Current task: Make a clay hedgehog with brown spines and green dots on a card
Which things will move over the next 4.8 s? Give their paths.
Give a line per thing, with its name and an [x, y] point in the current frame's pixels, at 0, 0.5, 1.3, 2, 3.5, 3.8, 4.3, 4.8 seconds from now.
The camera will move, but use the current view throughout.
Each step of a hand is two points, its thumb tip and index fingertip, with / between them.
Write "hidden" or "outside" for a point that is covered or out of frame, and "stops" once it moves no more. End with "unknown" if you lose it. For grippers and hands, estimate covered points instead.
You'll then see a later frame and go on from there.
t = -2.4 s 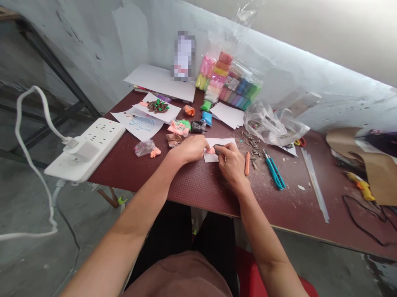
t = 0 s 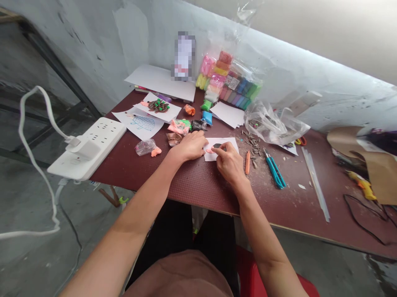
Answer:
left hand: [203, 149]/[204, 149] [204, 148]/[204, 149] [203, 149]/[205, 147] [205, 148]/[212, 148] [205, 152]/[209, 142] stops
right hand: [219, 154]/[209, 150] [216, 155]/[206, 150] [218, 159]/[208, 152] [220, 157]/[210, 152] [236, 152]/[232, 141] [229, 149]/[222, 140] [217, 151]/[207, 147] [214, 150]/[205, 147]

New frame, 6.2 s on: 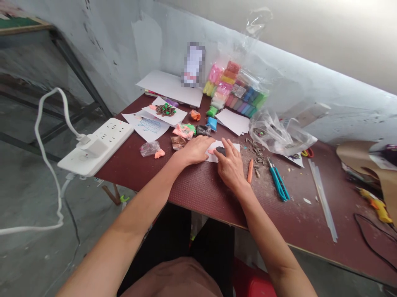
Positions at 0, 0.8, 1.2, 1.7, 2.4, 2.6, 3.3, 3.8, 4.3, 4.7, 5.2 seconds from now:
left hand: [206, 152]/[215, 143] [191, 117]/[195, 118] [190, 119]/[193, 120] [191, 121]/[197, 122] [197, 135]/[204, 134] [197, 136]/[205, 135] [198, 137]/[206, 135] [202, 133]/[206, 134] [199, 136]/[202, 136] stops
right hand: [221, 157]/[212, 151] [196, 154]/[196, 158] [184, 147]/[184, 150] [209, 137]/[206, 138] [211, 135]/[209, 136] [211, 135]/[208, 136] [213, 129]/[210, 130] [219, 138]/[216, 139] [211, 136]/[206, 133] [210, 136]/[205, 134] [210, 136]/[206, 137]

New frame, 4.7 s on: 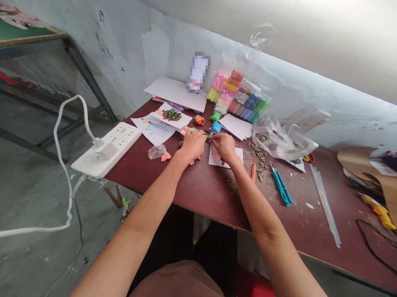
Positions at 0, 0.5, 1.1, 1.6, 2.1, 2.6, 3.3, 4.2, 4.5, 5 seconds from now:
left hand: [203, 141]/[207, 141] [203, 142]/[207, 142] [202, 142]/[206, 142] [201, 141]/[205, 142] [208, 137]/[214, 134] [225, 142]/[219, 151] [222, 136]/[210, 146] [229, 144]/[220, 155] [230, 140]/[224, 156] [228, 138]/[224, 154]
right hand: [214, 141]/[209, 139] [213, 141]/[209, 141] [213, 141]/[208, 142] [212, 140]/[209, 141] [224, 144]/[221, 145] [217, 144]/[218, 149] [223, 143]/[222, 146] [215, 147]/[221, 148] stops

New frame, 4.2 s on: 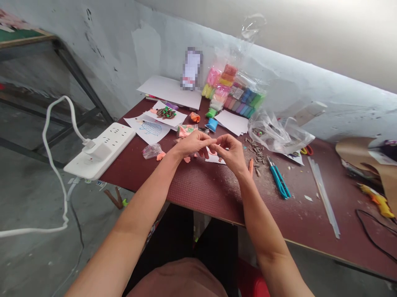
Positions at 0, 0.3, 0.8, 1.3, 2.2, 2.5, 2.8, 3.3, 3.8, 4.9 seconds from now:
left hand: [224, 139]/[215, 151] [225, 135]/[220, 153] [223, 133]/[220, 150] [222, 136]/[217, 151] [206, 151]/[210, 147] stops
right hand: [210, 144]/[217, 144] [209, 147]/[216, 143] [210, 146]/[217, 141] [213, 144]/[220, 144] [218, 149]/[214, 151] [218, 149]/[213, 151] [223, 150]/[214, 149] stops

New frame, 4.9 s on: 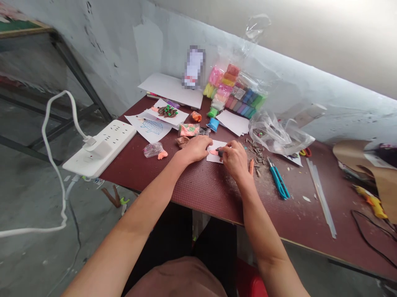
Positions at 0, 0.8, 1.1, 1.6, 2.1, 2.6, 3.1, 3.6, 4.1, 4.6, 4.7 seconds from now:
small plastic bag of black clay: [204, 132] [204, 132] [204, 132] [204, 130] [208, 130] [208, 134] [209, 135] [210, 132] [214, 123] [208, 122] [205, 125]
left hand: [206, 150]/[211, 146] [199, 133]/[205, 134] [195, 133]/[199, 132] [196, 134]/[200, 130] [212, 132]/[210, 130] [212, 137]/[213, 130] [213, 134]/[212, 132] [211, 130]/[209, 127] [200, 119]/[201, 113] [186, 127]/[194, 119] [186, 129]/[194, 123]
right hand: [225, 151]/[216, 150] [220, 149]/[215, 149] [213, 140]/[210, 142] [212, 134]/[209, 134] [217, 135]/[220, 137] [216, 132]/[216, 135] [221, 130]/[225, 138] [214, 132]/[215, 141] [217, 127]/[216, 138] [207, 124]/[205, 133] [207, 125]/[206, 136]

